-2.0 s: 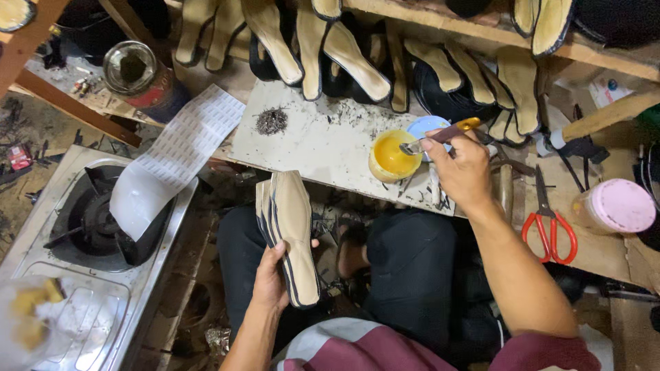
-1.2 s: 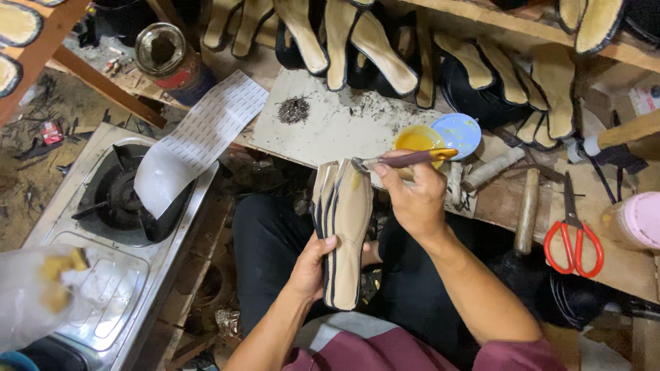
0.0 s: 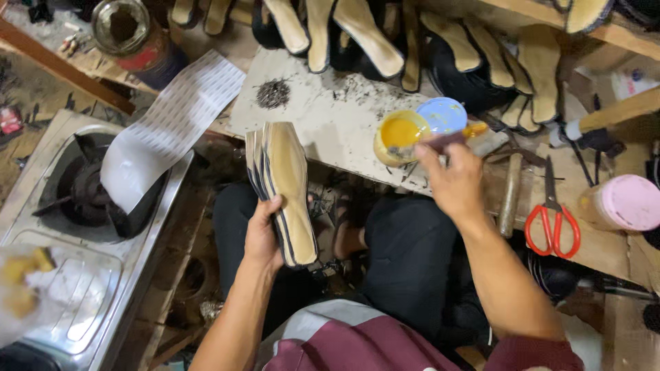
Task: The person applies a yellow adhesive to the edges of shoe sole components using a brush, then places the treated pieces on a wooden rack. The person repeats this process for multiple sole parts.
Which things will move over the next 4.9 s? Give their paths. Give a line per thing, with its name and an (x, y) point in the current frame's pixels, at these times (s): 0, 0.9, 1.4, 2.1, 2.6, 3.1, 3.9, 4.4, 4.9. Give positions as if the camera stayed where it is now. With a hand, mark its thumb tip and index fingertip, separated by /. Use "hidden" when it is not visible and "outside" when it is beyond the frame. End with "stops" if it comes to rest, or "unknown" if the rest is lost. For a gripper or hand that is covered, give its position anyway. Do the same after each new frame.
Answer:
glue brush with maroon and yellow handle: (441, 141) (413, 124) (441, 150) (486, 193) (426, 197) (393, 184) (355, 243) (354, 264) (372, 209)
stack of tan insoles: (276, 196) (274, 123) (305, 159) (351, 214) (338, 220) (332, 215) (287, 187) (292, 183) (244, 189)
tan insole with black edge: (292, 194) (281, 134) (315, 168) (366, 220) (355, 222) (348, 214) (300, 185) (305, 180) (257, 179)
left hand: (280, 199)/(291, 181) (288, 180)/(293, 177) unknown
right hand: (412, 155)/(418, 150) (389, 123)/(383, 120) unknown

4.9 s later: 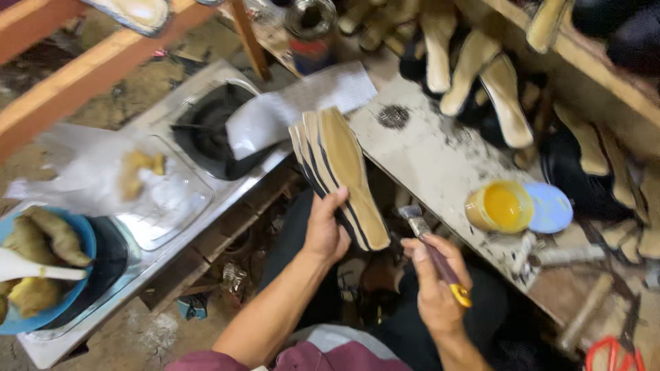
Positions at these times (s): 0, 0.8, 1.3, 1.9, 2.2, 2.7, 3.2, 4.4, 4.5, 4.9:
glue brush with maroon and yellow handle: (436, 257) (415, 216) (260, 106) (137, 32) (249, 137) (531, 196) (540, 207) (496, 202) (480, 205) (421, 240)
stack of tan insoles: (330, 183) (314, 198) (338, 247) (333, 243) (335, 247) (339, 227) (357, 226) (396, 243) (395, 241) (397, 225)
tan insole with black edge: (352, 180) (336, 188) (90, 71) (7, 17) outside outside hidden hidden hidden hidden
left hand: (342, 191)/(343, 169) (314, 201)/(330, 178) (354, 232)/(362, 218) (347, 226)/(358, 209) (330, 216)/(344, 200) (329, 218)/(352, 223) (348, 218)/(368, 220) (386, 239)/(404, 227) (386, 236)/(404, 225) (379, 213)/(405, 220)
right hand: (417, 252)/(428, 233) (396, 234)/(407, 194) (243, 147)/(243, 85) (127, 27)/outside (228, 137)/(223, 110) (508, 196)/(516, 190) (514, 208)/(519, 203) (464, 201)/(471, 196) (454, 206)/(457, 200) (405, 251)/(408, 243)

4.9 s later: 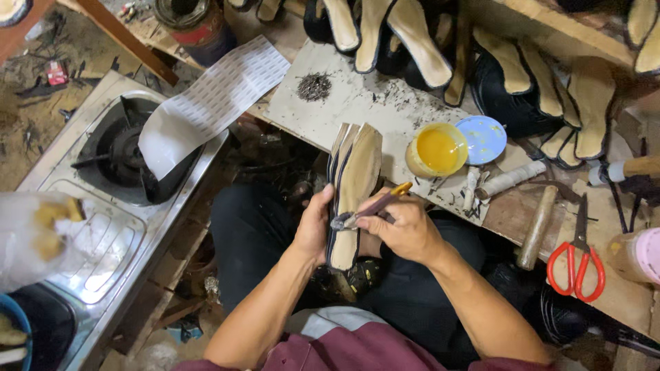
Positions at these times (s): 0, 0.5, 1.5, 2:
glue brush with maroon and yellow handle: (373, 206) (362, 254) (469, 162) (421, 178)
stack of tan insoles: (352, 196) (328, 177) (339, 210) (342, 212)
left hand: (330, 190)/(359, 188) (314, 176)/(337, 164) (324, 212)/(342, 197) (327, 215)/(347, 195)
right hand: (361, 221)/(363, 212) (357, 259)/(358, 245) (446, 171)/(445, 164) (399, 188)/(401, 179)

